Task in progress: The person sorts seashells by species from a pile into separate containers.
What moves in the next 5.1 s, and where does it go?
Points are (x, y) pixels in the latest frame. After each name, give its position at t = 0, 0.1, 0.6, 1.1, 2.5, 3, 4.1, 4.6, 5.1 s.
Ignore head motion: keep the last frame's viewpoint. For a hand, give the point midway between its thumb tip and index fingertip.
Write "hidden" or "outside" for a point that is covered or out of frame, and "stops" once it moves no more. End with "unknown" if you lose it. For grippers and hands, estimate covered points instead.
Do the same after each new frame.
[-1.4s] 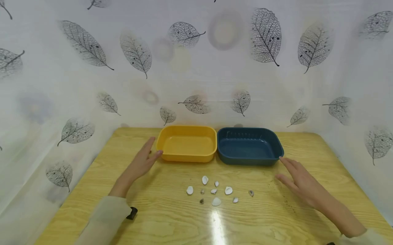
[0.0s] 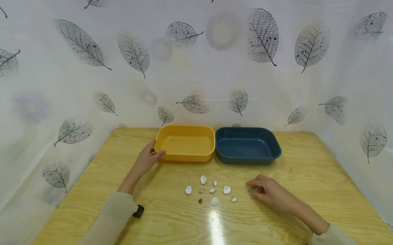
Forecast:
small gray conch shell: (250, 193) (250, 193) (250, 192) (250, 192) (247, 188) (243, 177) (218, 142) (211, 137) (207, 136)
right hand: (247, 190) (247, 190) (247, 191) (247, 192) (246, 189) (242, 177) (217, 143) (211, 138) (207, 137)

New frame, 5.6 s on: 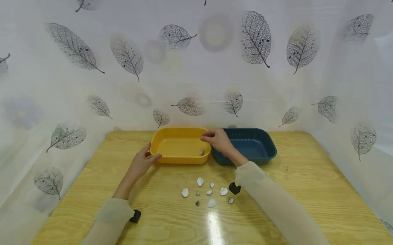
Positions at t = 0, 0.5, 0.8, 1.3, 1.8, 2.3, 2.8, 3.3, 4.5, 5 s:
right hand: (201, 137) (208, 143) (213, 152) (226, 164) (235, 170) (242, 178) (243, 189) (236, 198) (228, 201) (229, 202)

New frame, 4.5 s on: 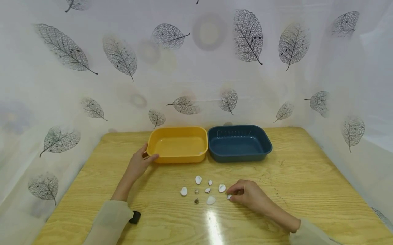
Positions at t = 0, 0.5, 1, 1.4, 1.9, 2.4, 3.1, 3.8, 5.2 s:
small white conch shell: (229, 197) (229, 198) (230, 199) (229, 194) (220, 174) (209, 164) (201, 148) hidden hidden
right hand: (227, 197) (227, 198) (228, 200) (228, 196) (220, 176) (210, 165) (199, 150) (200, 149) (213, 172)

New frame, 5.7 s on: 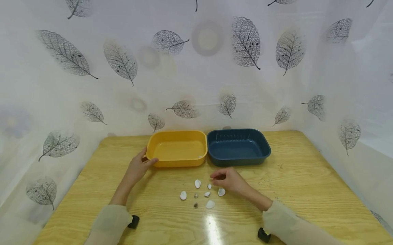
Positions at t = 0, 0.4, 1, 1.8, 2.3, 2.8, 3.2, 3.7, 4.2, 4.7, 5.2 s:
small white oval conch shell: (209, 186) (209, 186) (209, 186) (209, 186) (208, 188) (208, 188) (208, 188) (208, 188) (207, 182) (203, 171) (198, 153)
right hand: (211, 181) (210, 185) (208, 187) (208, 188) (207, 188) (207, 189) (207, 189) (208, 189) (207, 184) (201, 172) (197, 155)

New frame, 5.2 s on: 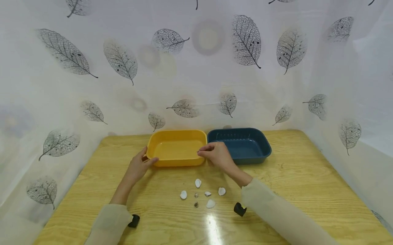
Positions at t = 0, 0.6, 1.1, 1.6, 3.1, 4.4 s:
right hand: (197, 154) (199, 147) (203, 152) (207, 169) (208, 193) (206, 195)

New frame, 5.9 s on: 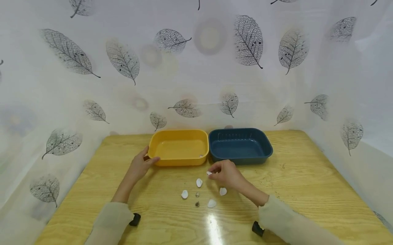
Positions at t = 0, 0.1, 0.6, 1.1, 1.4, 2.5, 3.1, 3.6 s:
small white pointed conch shell: (209, 174) (208, 169) (205, 154) (203, 150) (202, 147) (201, 156) stops
right hand: (208, 176) (207, 172) (204, 156) (202, 152) (200, 150) (202, 153) (203, 176) (200, 189)

